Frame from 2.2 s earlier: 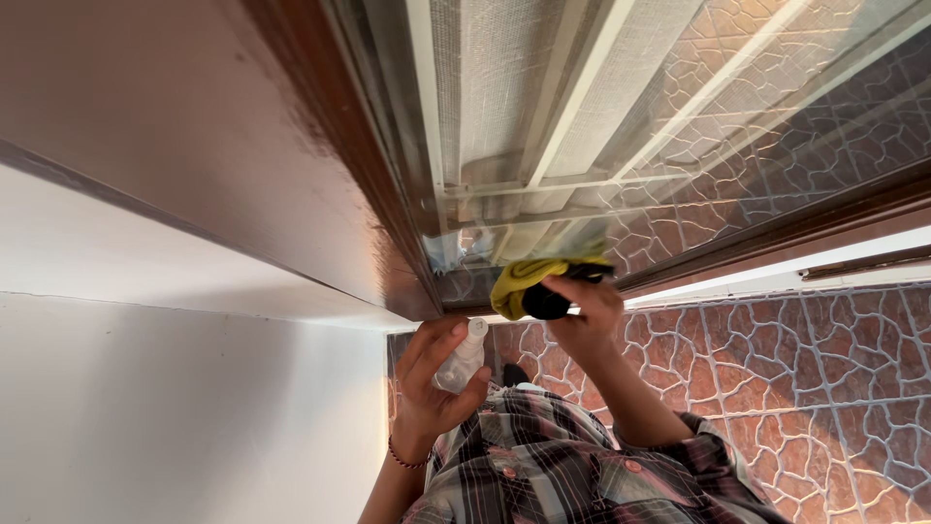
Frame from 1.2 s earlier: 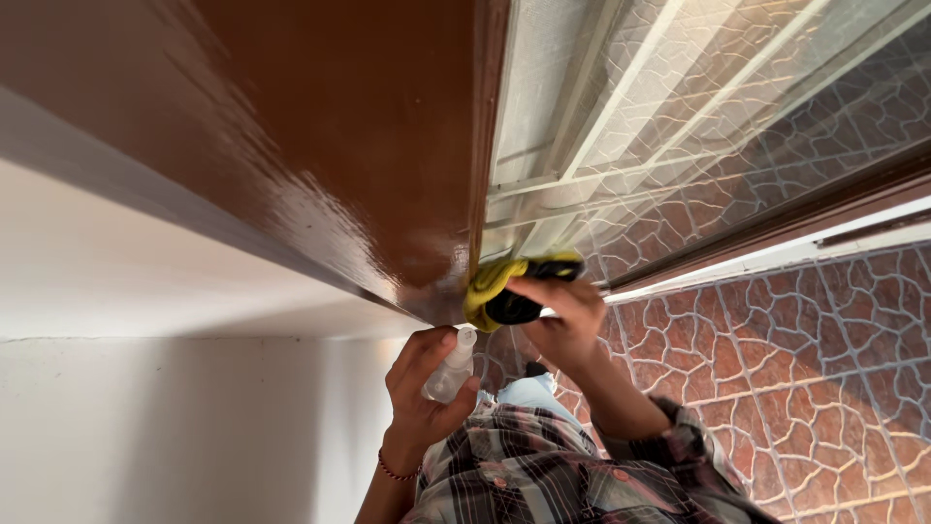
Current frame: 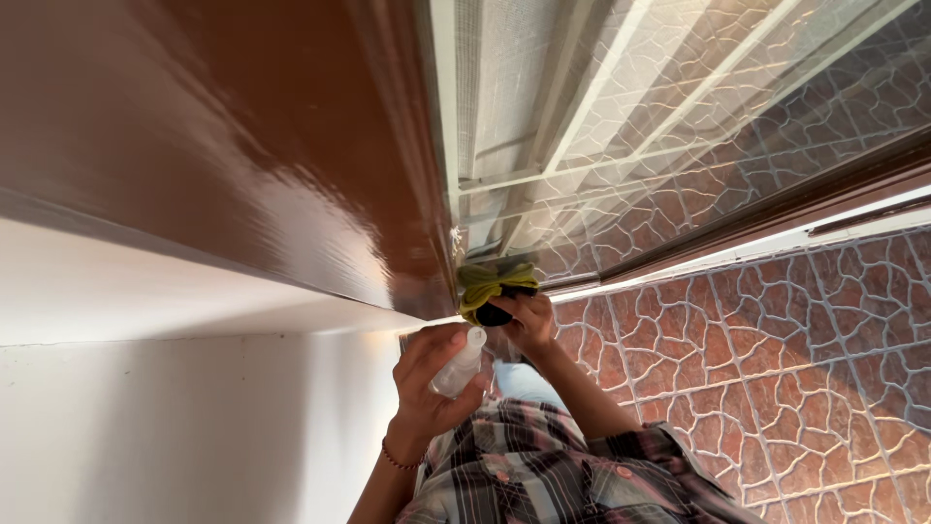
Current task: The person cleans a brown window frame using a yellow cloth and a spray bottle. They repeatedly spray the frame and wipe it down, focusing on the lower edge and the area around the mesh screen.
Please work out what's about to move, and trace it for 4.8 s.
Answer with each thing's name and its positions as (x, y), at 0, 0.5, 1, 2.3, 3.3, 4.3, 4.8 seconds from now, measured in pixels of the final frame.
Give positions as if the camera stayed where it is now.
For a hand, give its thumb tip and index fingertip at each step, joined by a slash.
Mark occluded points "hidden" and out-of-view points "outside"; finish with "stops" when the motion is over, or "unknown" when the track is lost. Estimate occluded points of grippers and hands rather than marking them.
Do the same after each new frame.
yellow and black cloth: (490, 301) (517, 289) (544, 286) (534, 281) (568, 273) (546, 274) (538, 279)
small clear spray bottle: (460, 364) (460, 356) (463, 355) (467, 360) (472, 367) (473, 369) (474, 352)
left hand: (483, 370)/(461, 334) (481, 360)/(461, 327) (485, 361)/(464, 325) (491, 362)/(468, 331) (497, 370)/(473, 336) (498, 372)/(475, 338) (498, 357)/(472, 321)
right hand: (486, 301)/(492, 295) (519, 288)/(523, 282) (544, 291)/(552, 278) (539, 285)/(540, 271) (574, 276)/(576, 270) (552, 273)/(551, 262) (540, 280)/(541, 270)

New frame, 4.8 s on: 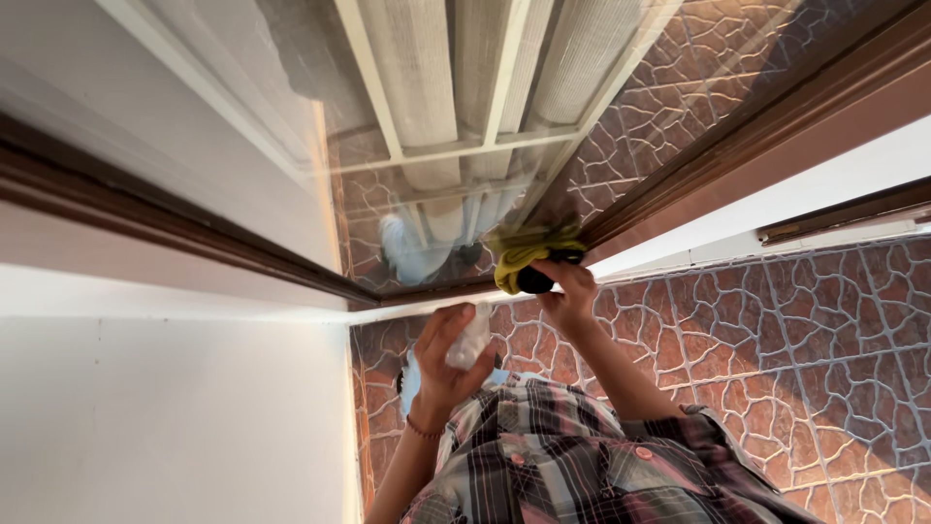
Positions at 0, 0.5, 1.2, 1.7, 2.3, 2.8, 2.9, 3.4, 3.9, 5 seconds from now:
yellow and black cloth: (531, 268) (564, 235) (529, 251) (523, 253) (488, 269) (466, 289) (467, 287) (484, 285) (503, 269) (502, 283)
small clear spray bottle: (470, 336) (455, 344) (439, 332) (438, 336) (434, 337) (429, 343) (427, 341) (439, 335) (442, 337) (456, 328)
left hand: (493, 342)/(470, 305) (478, 345)/(454, 313) (462, 336)/(435, 304) (464, 338)/(436, 304) (458, 342)/(430, 308) (451, 348)/(428, 311) (452, 347)/(429, 310) (459, 342)/(439, 307) (462, 345)/(443, 308) (479, 335)/(459, 298)
right hand: (532, 270)/(534, 259) (560, 242)/(576, 228) (527, 257)/(538, 247) (523, 261)/(535, 247) (490, 272)/(495, 260) (467, 295)/(466, 284) (468, 296)/(466, 284) (482, 288)/(490, 280) (501, 273)/(515, 262) (505, 289)/(510, 279)

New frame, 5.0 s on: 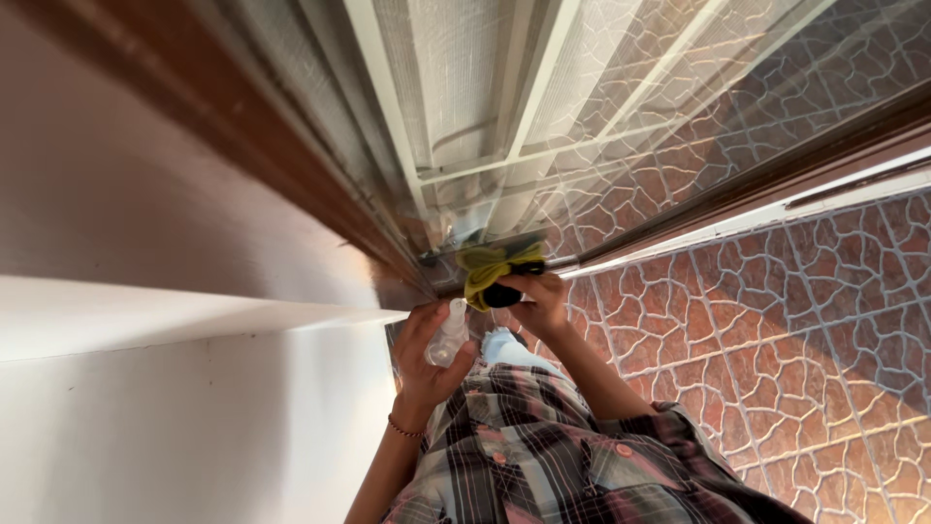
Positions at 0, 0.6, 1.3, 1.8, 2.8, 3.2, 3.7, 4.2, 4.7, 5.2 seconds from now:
yellow and black cloth: (496, 282) (494, 283) (492, 282) (503, 285) (558, 266) (529, 281) (535, 274) (550, 265) (535, 262) (533, 258)
small clear spray bottle: (448, 335) (441, 335) (447, 336) (447, 337) (452, 335) (459, 329) (469, 329) (470, 322) (473, 324) (475, 314)
left hand: (473, 340)/(447, 305) (463, 337)/(437, 307) (470, 340)/(442, 310) (470, 340)/(439, 311) (474, 339)/(446, 307) (479, 334)/(457, 298) (487, 338)/(467, 299) (488, 329)/(472, 291) (489, 334)/(477, 294) (491, 324)/(474, 279)
right hand: (500, 288)/(504, 278) (495, 288)/(497, 279) (493, 292)/(495, 278) (499, 289)/(504, 280) (556, 276)/(570, 257) (529, 281)/(532, 277) (532, 274)/(542, 269) (548, 265)/(557, 261) (540, 264)/(542, 256) (537, 262)/(541, 252)

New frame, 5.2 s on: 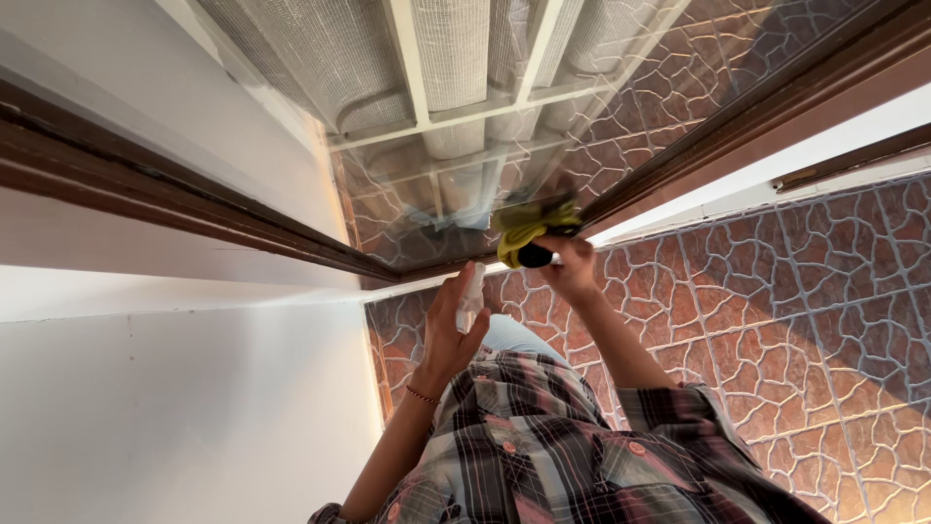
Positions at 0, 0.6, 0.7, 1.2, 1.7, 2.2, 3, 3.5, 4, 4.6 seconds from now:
yellow and black cloth: (529, 243) (546, 243) (527, 253) (541, 249) (539, 244) (507, 254) (515, 247) (513, 258) (491, 261) (504, 260)
small clear spray bottle: (470, 298) (472, 292) (472, 294) (464, 292) (457, 290) (449, 299) (454, 299) (451, 300) (450, 301) (448, 312)
left hand: (486, 309)/(470, 263) (494, 301)/(469, 256) (492, 302)/(469, 256) (482, 296)/(461, 256) (478, 293)/(449, 256) (467, 303)/(442, 264) (473, 305)/(451, 264) (470, 307)/(449, 265) (469, 309)/(448, 268) (470, 314)/(446, 278)
right hand: (533, 248)/(538, 238) (545, 244)/(556, 239) (526, 259)/(534, 248) (544, 246)/(551, 239) (542, 242)/(551, 235) (509, 258)/(516, 247) (519, 247)/(526, 239) (515, 261)/(519, 251) (495, 267)/(495, 256) (504, 261)/(513, 252)

